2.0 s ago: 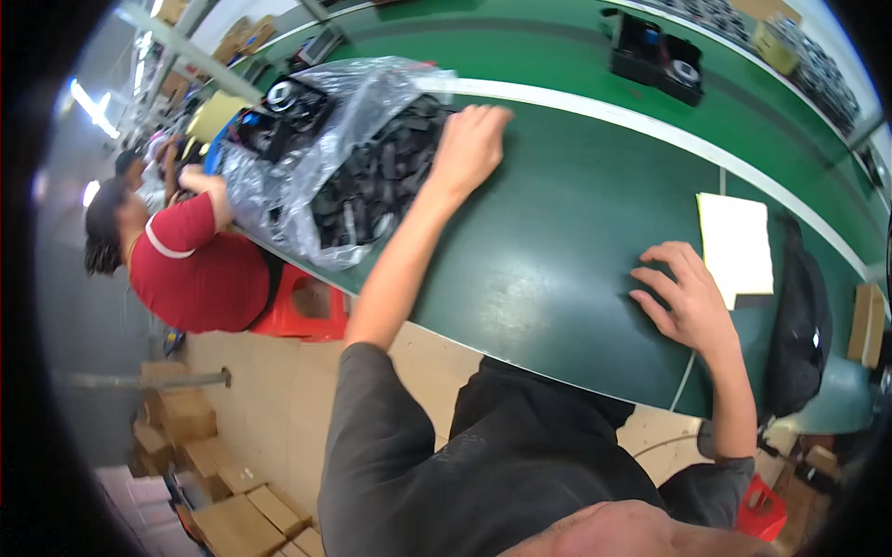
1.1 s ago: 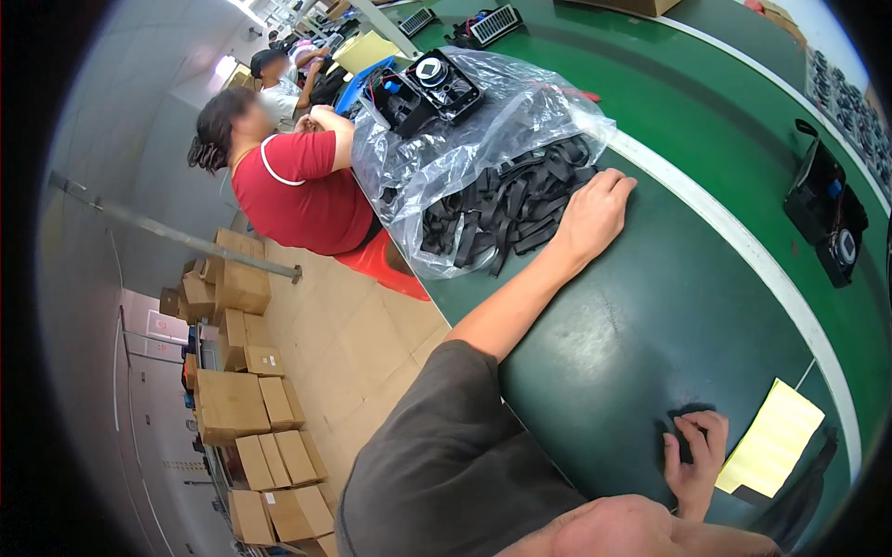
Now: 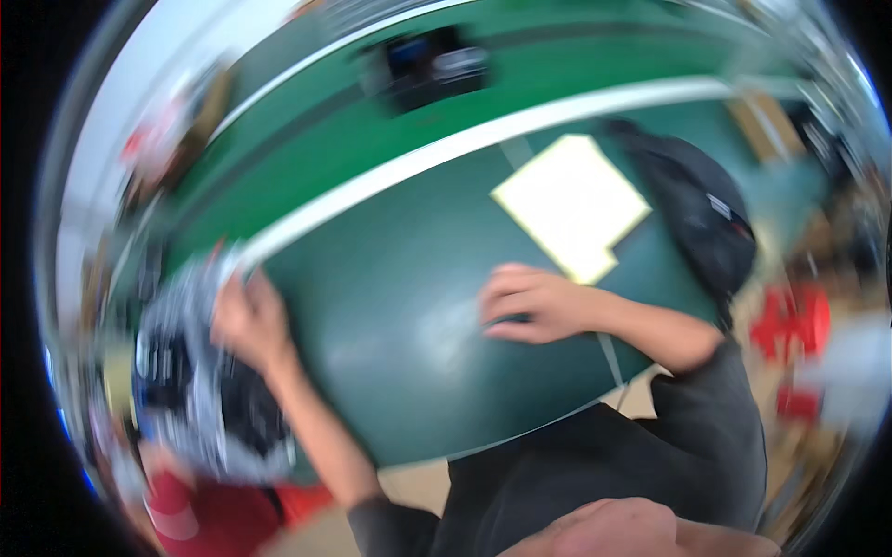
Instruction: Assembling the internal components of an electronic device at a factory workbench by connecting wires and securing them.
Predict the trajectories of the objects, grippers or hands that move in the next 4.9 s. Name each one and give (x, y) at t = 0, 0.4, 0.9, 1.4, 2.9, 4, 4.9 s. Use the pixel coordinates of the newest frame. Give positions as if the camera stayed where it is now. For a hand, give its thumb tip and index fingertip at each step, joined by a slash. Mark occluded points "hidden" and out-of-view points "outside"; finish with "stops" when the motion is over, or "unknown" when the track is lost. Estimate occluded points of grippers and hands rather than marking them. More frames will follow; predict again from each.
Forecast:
left hand: (257, 271)/(238, 266) (263, 272)/(238, 264) (266, 281)/(233, 272) (239, 269)/(225, 271) (279, 274)/(259, 268) (301, 272)/(292, 273) (293, 274)/(287, 258)
right hand: (494, 334)/(492, 324) (487, 336)/(483, 327) (483, 336)/(480, 329) (461, 317)/(465, 307) (398, 350)/(418, 327) (449, 334)/(464, 329) (446, 335)/(461, 328)

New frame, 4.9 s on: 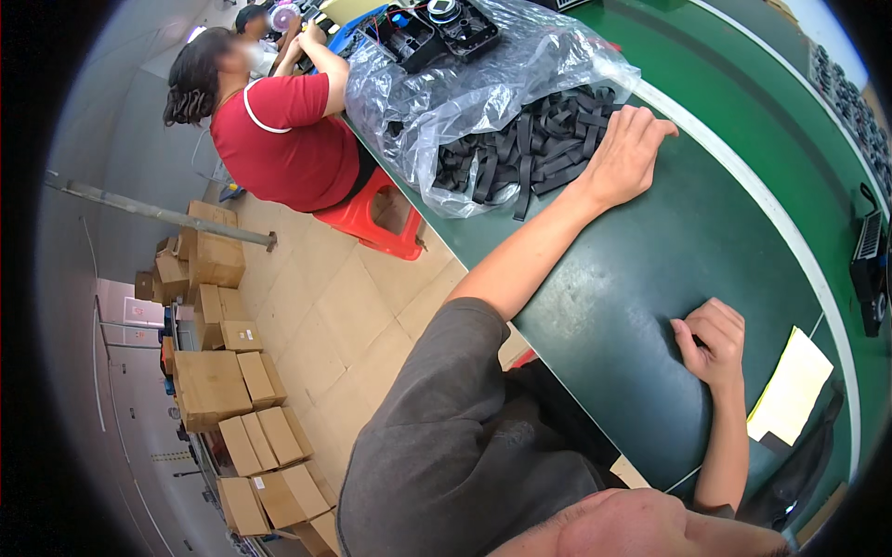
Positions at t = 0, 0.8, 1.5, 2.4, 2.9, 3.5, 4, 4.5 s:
left hand: (653, 142)/(670, 132) (679, 170)/(688, 152) (672, 166)/(674, 155) (646, 167)/(645, 161) (661, 165)/(661, 160) (649, 163)/(647, 157) (655, 163)/(650, 158) (658, 166)/(654, 162)
right hand: (674, 321)/(687, 332) (700, 307)/(704, 307) (820, 438)/(886, 333) (706, 537)/(790, 515) unknown

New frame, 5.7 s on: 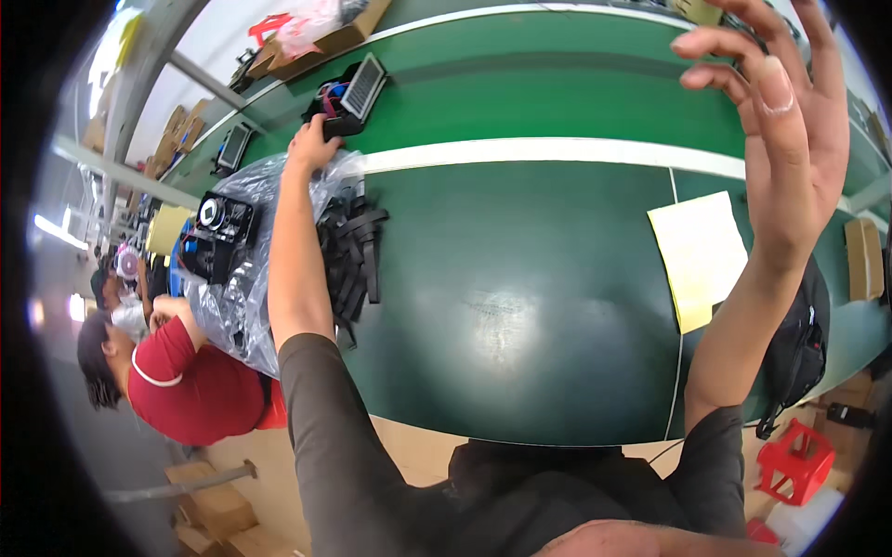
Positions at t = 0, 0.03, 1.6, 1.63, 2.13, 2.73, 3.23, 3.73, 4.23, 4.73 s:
open black speaker housing with solar panel and wires: (344, 100) (343, 101) (409, 92) (411, 88) (520, 334) (518, 385) (520, 393) (534, 394) (524, 385) (523, 384)
left hand: (330, 139)/(317, 121) (328, 141)/(315, 120) (407, 91)/(395, 72) (407, 87)/(395, 68) (507, 330)/(496, 311) (549, 455)/(530, 375) (498, 349)/(527, 328) (541, 316)/(549, 302) (533, 319)/(540, 303) (535, 309)/(544, 296)

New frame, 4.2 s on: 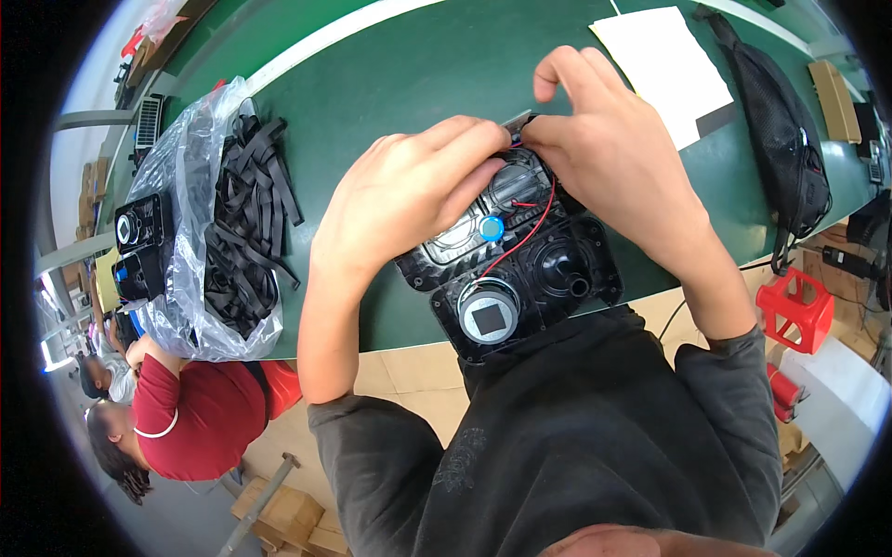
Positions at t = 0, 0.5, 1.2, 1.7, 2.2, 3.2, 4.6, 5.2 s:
open black speaker housing with solar panel and wires: (505, 242) (507, 244) (508, 242) (500, 232) (523, 229) (543, 245) (539, 243) (535, 239)
left hand: (488, 172)/(491, 149) (488, 162)/(495, 144) (495, 163)/(501, 147) (535, 344)/(502, 232) (517, 328)/(486, 218) (531, 161)/(553, 136) (568, 132)/(555, 121) (569, 130)/(558, 111)
right hand: (544, 139)/(538, 133) (567, 152)/(556, 136) (563, 229)/(567, 163) (562, 258)/(564, 169) (571, 250)/(594, 179) (586, 195)/(607, 155) (599, 135)/(591, 123) (619, 151)/(612, 131)

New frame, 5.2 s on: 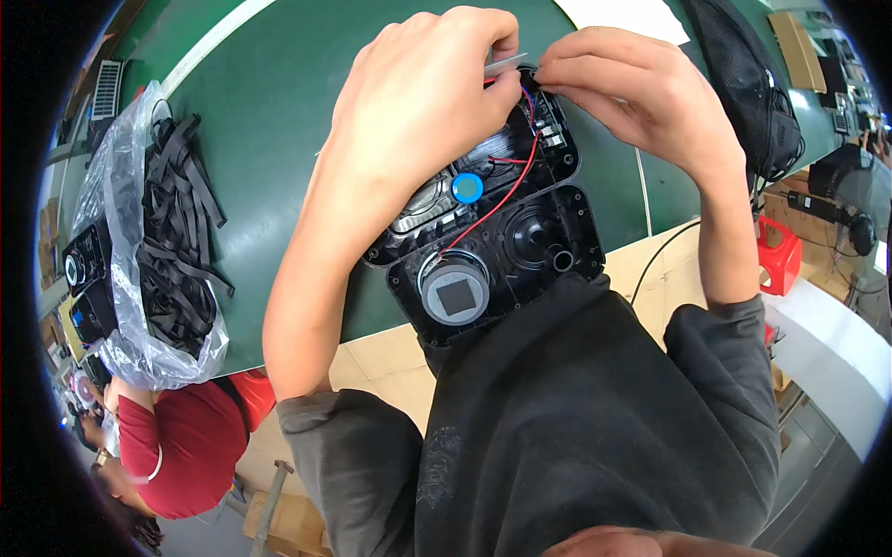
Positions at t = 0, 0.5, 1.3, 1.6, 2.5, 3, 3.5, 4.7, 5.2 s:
open black speaker housing with solar panel and wires: (474, 202) (477, 206) (491, 206) (491, 204) (485, 203) stops
left hand: (502, 75)/(488, 57) (544, 109)/(528, 64) (527, 221)/(506, 81) (512, 224)/(489, 90) (521, 220)/(487, 94) (534, 222)/(499, 89) (546, 175)/(501, 98) (558, 208)/(504, 104) (528, 205)/(507, 108)
right hand: (562, 92)/(551, 71) (556, 92)/(551, 70) (572, 157)/(546, 116) (567, 161)/(541, 123) (541, 114)/(540, 77) (541, 119)/(530, 85) (561, 116)/(539, 92) (545, 155)/(548, 129) (554, 151)/(549, 131)

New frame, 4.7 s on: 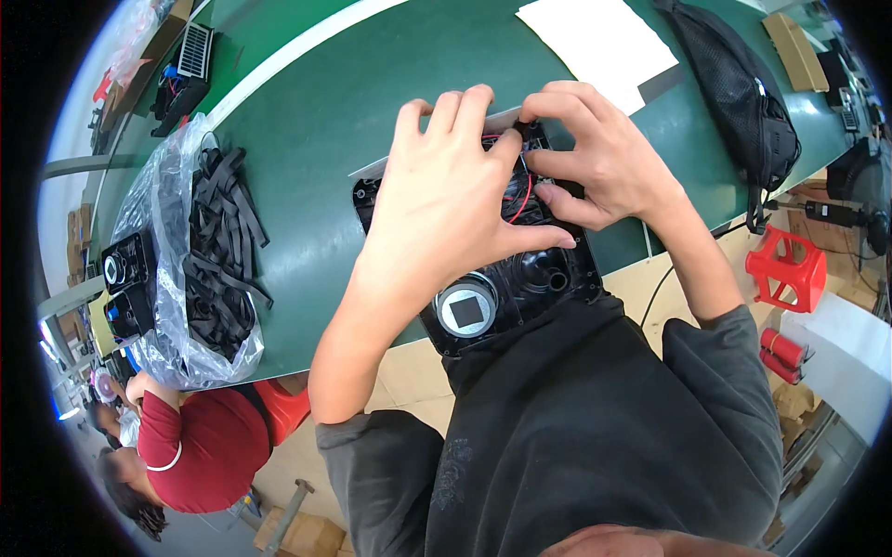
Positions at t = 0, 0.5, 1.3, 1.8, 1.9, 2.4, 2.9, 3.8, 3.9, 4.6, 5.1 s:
open black speaker housing with solar panel and wires: (488, 234) (490, 233) (475, 218) (480, 215) (477, 218) (475, 219) stops
yellow backing sheet with black tape strips: (598, 43) (598, 43) (598, 43) (602, 50) (600, 51) (594, 56) (596, 59) (605, 62) stops
small black tape strip: hidden hidden hidden hidden hidden (606, 103) (616, 103) (507, 178) (506, 184) (528, 194) (532, 193)
left hand: (557, 231)/(504, 142) (531, 229)/(505, 145) (496, 301)/(443, 199) (512, 193)/(496, 162) (506, 195)/(494, 170) (502, 189)/(495, 186) (503, 197)/(504, 180) (491, 194)/(486, 191) (495, 201)/(489, 190) (511, 202)/(508, 193) (510, 204)/(515, 195)
right hand: (545, 185)/(546, 161) (550, 180)/(546, 163) (719, 421)/(678, 426) (628, 102)/(623, 74) (605, 111)/(604, 85) (613, 112)/(608, 87) (619, 117)/(622, 102) (523, 182)/(519, 162) (530, 189)/(527, 171) (545, 195)/(544, 183) (551, 199)/(548, 186)

